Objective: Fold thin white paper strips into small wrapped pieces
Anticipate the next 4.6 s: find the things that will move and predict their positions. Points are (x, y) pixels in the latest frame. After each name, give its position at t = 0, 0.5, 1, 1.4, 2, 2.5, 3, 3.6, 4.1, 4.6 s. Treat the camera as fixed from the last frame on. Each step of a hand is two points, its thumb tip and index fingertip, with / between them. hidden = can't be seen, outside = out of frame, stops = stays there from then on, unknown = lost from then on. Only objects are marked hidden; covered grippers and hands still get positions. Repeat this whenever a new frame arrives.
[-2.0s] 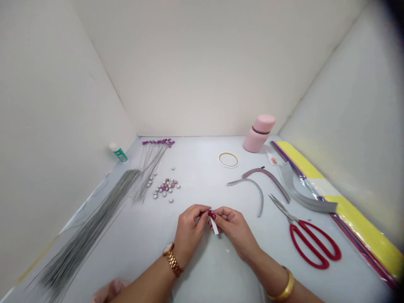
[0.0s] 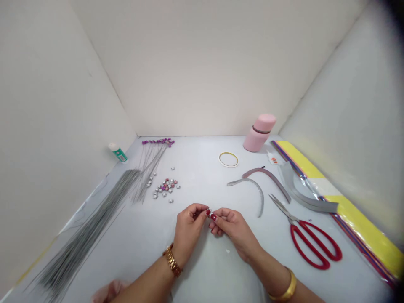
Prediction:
left hand: (206, 211)/(209, 212) (212, 213)/(214, 208) (209, 211)/(210, 212) (209, 210)/(210, 210) (211, 211)/(211, 217) (214, 211)/(217, 216) (215, 213)/(217, 211) (213, 212)/(215, 208) (212, 211)/(216, 208) (213, 213)/(217, 211)
right hand: (211, 215)/(212, 221) (215, 212)/(213, 215) (211, 214)/(212, 220) (212, 216)/(211, 217) (212, 215)/(213, 219) (214, 213)/(215, 222) (216, 211)/(217, 217) (216, 213)/(217, 212) (217, 211)/(218, 217) (215, 212)/(220, 218)

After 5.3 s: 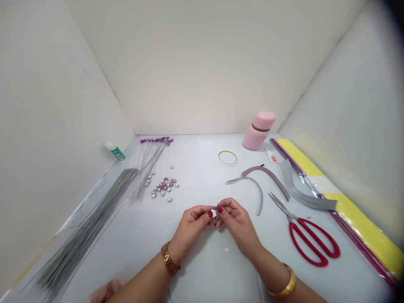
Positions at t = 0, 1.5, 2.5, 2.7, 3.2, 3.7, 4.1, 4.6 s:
left hand: (214, 212)/(219, 212) (211, 210)/(216, 209) (212, 210)/(215, 218) (214, 213)/(215, 215) (215, 218)/(214, 220) (218, 219)/(221, 216) (217, 218)/(218, 214) (216, 218)/(220, 219)
right hand: (218, 208)/(220, 210) (215, 210)/(214, 224) (217, 208)/(214, 223) (217, 209)/(214, 222) (214, 215)/(215, 226) (216, 212)/(216, 222) stops

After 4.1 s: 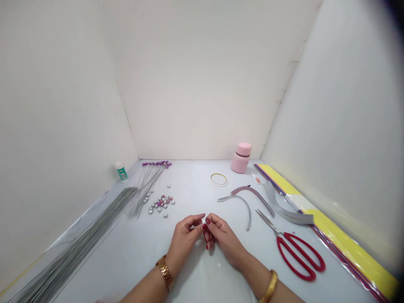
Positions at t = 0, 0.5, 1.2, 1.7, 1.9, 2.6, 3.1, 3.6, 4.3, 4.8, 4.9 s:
thin white paper strip: (205, 221) (206, 224) (214, 230) (212, 227) (214, 229) (214, 231) (214, 233) (214, 232) (213, 231) (214, 235) (214, 236)
left hand: (208, 223)/(210, 221) (207, 223)/(211, 225) (212, 226)/(219, 228) (212, 227)/(215, 228) (214, 227)/(218, 232) (213, 228)/(216, 228) (211, 229)/(214, 235) (211, 229)/(216, 234) (213, 233)/(215, 231) (212, 235)/(216, 238) (211, 236)/(216, 239)
right hand: (208, 218)/(207, 230) (207, 220)/(206, 232) (216, 225)/(212, 237) (213, 224)/(213, 238) (215, 226)/(214, 240) (214, 227)/(213, 241) (214, 228)/(215, 244) (215, 228)/(215, 244) (216, 226)/(214, 243) (215, 230)/(216, 247) (215, 231)/(214, 248)

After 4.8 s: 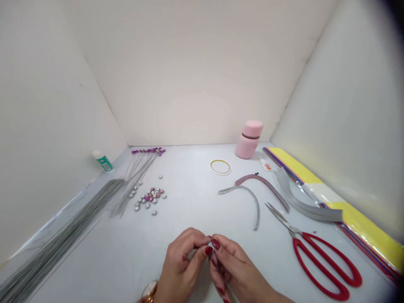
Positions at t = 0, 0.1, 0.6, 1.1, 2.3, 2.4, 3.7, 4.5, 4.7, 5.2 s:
thin white paper strip: (211, 246) (211, 247) (209, 242) (210, 252) (214, 256) (215, 258) (211, 246) (211, 249) (209, 248) (211, 253)
left hand: (207, 247)/(213, 250) (206, 249)/(213, 252) (208, 245)/(212, 250) (205, 251)/(203, 267) (207, 254)/(207, 270) (209, 254)/(209, 271) unknown
right hand: (213, 239)/(213, 261) (212, 241)/(210, 262) (213, 240)/(215, 262) (211, 243)/(215, 268) (216, 247)/(215, 273) (217, 247)/(214, 272) (215, 238)/(214, 257) (215, 243)/(213, 269) (215, 243)/(213, 267) (215, 250)/(215, 271)

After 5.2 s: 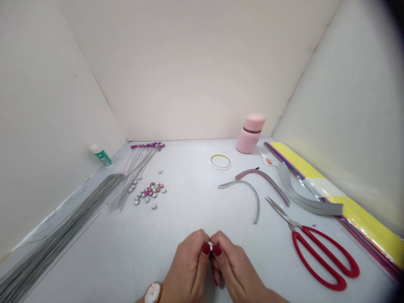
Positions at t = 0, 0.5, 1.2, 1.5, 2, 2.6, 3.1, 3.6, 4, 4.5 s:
thin white paper strip: (211, 246) (211, 239) (212, 245) (213, 241) (213, 242) (213, 243) (216, 246) (218, 244) (213, 246) (216, 259)
left hand: (210, 244)/(214, 265) (209, 239)/(213, 261) (207, 248)/(209, 261) (208, 247)/(209, 258) (212, 247)/(212, 260) (210, 245)/(209, 254) (211, 251)/(211, 266) (216, 245)/(218, 265) (210, 242)/(214, 264) (212, 262)/(214, 278)
right hand: (215, 243)/(215, 263) (213, 237)/(214, 258) (212, 234)/(213, 256) (214, 235)/(216, 258) (217, 235)/(218, 259) (216, 233)/(218, 255) (217, 240)/(217, 264) (218, 238)/(217, 262) (216, 240)/(216, 260) (218, 261)/(219, 281)

